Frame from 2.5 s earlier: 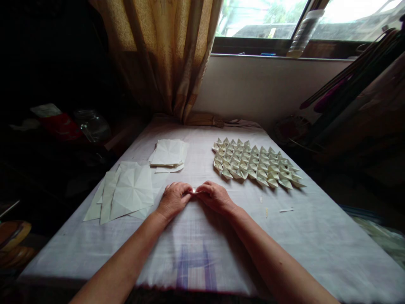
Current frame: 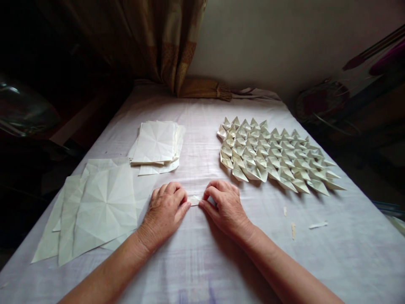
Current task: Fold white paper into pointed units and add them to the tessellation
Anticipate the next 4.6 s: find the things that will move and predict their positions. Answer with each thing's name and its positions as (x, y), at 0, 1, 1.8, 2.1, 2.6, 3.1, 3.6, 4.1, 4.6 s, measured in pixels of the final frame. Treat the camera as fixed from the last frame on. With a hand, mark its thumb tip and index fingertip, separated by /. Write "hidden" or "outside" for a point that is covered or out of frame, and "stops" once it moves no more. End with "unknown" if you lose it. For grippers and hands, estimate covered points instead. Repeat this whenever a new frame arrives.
folded pointed paper unit: (195, 200) (194, 200) (196, 206) (197, 206) (197, 211) (197, 208) (199, 203) (197, 198) (198, 197)
left hand: (188, 202)/(185, 204) (188, 204)/(187, 197) (194, 205)/(197, 207) (196, 208)/(196, 208) (195, 210)/(198, 213) (195, 208)/(195, 210) (191, 206)/(193, 206) (189, 203)/(193, 194) (187, 199)/(191, 198)
right hand: (201, 202)/(205, 201) (205, 203)/(206, 195) (199, 207)/(199, 205) (202, 204)/(203, 208) (202, 209)/(199, 213) (202, 207)/(203, 210) (205, 203)/(206, 207) (205, 198)/(208, 204) (204, 199)/(202, 197)

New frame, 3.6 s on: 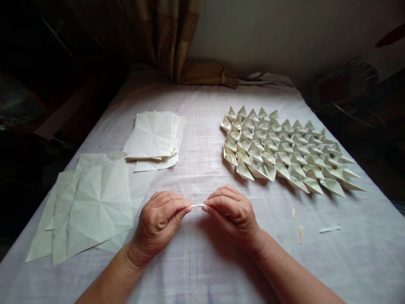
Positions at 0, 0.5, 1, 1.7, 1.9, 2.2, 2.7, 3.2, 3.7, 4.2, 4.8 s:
folded pointed paper unit: (197, 205) (195, 198) (197, 197) (192, 199) (194, 202) (192, 203) (192, 201) (192, 206) (238, 142) (297, 110) (291, 120)
left hand: (189, 208)/(191, 209) (187, 204)/(191, 194) (184, 199)/(189, 198) (188, 204)/(195, 203) (188, 206)/(194, 207) (188, 209)/(194, 208) (184, 211)/(191, 210) (177, 203)/(187, 194) (171, 192)/(177, 180) (172, 186)/(176, 180) (172, 187)/(177, 181)
right hand: (205, 206)/(205, 209) (205, 199)/(208, 205) (204, 200)/(201, 197) (198, 200)/(196, 205) (200, 198)/(195, 193) (197, 200)/(197, 201) (198, 196)/(197, 199) (201, 216)/(199, 216) (252, 155)/(245, 155) (302, 116)/(299, 114) (294, 121)/(291, 123)

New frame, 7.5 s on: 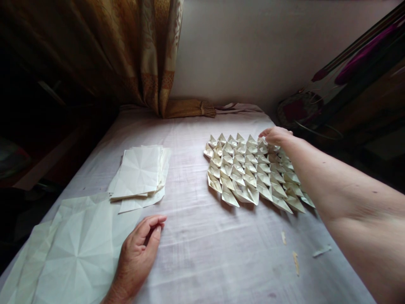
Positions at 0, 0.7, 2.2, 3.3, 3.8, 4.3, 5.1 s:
left hand: (160, 226)/(164, 220) (159, 226)/(165, 219) (154, 227)/(162, 219) (149, 195)/(147, 181) (128, 181)/(125, 193) (123, 181)/(121, 193) (117, 180)/(118, 192)
right hand: (260, 135)/(261, 132) (244, 134)/(236, 134) (157, 183)/(158, 186) (172, 184)/(164, 173) (171, 184)/(163, 176) (159, 182)/(153, 178) (162, 180)/(156, 174)

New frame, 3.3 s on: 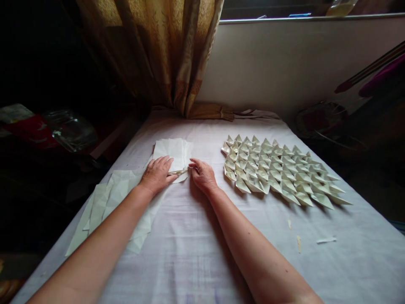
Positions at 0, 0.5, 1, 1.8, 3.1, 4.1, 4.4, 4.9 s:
creased white paper sheet: hidden hidden hidden (172, 168) (176, 166) (206, 204) (209, 216) (207, 224)
left hand: (175, 175)/(174, 164) (161, 162)/(157, 171) (158, 161)/(155, 170) (155, 159)/(153, 169) (158, 162)/(158, 170) (188, 223)/(200, 214) (197, 236)/(202, 236) (194, 228)/(194, 234)
right hand: (193, 170)/(187, 160) (193, 169)/(187, 162) (183, 167)/(179, 163) (186, 166)/(181, 160) (194, 174)/(189, 176) (232, 225)/(225, 228) (228, 250)/(221, 220) (222, 224)/(229, 238)

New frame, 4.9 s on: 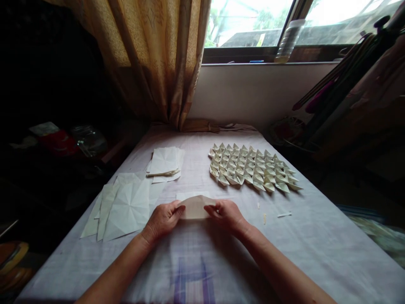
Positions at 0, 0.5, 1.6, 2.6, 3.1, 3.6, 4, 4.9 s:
left hand: (185, 206)/(185, 215) (199, 222)/(202, 204) (201, 229)/(202, 202) (203, 226)/(201, 204) (202, 227)/(200, 205) (199, 231)/(207, 212) (191, 235)/(199, 216) (175, 232)/(183, 216)
right hand: (207, 207)/(213, 217) (206, 204)/(208, 211) (205, 196)/(207, 186) (207, 198)/(207, 190) (201, 216)/(202, 191) (211, 215)/(214, 190) (210, 215)/(212, 190) (182, 223)/(181, 203)

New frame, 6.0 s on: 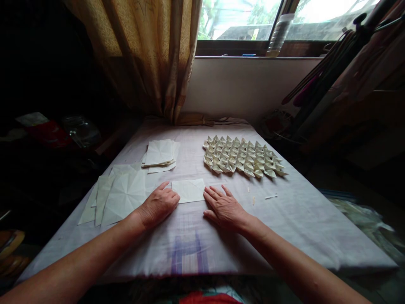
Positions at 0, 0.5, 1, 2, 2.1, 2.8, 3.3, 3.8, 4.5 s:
left hand: (175, 199)/(174, 205) (174, 196)/(177, 192) (176, 203)/(187, 199) (192, 200)/(195, 189) stops
right hand: (203, 211)/(201, 195) (189, 197)/(188, 200) (199, 199)/(195, 200) (198, 189)/(199, 194) (198, 188)/(199, 193) (198, 187)/(197, 182) (197, 187)/(195, 186) (197, 187)/(195, 187) (196, 188)/(195, 183)

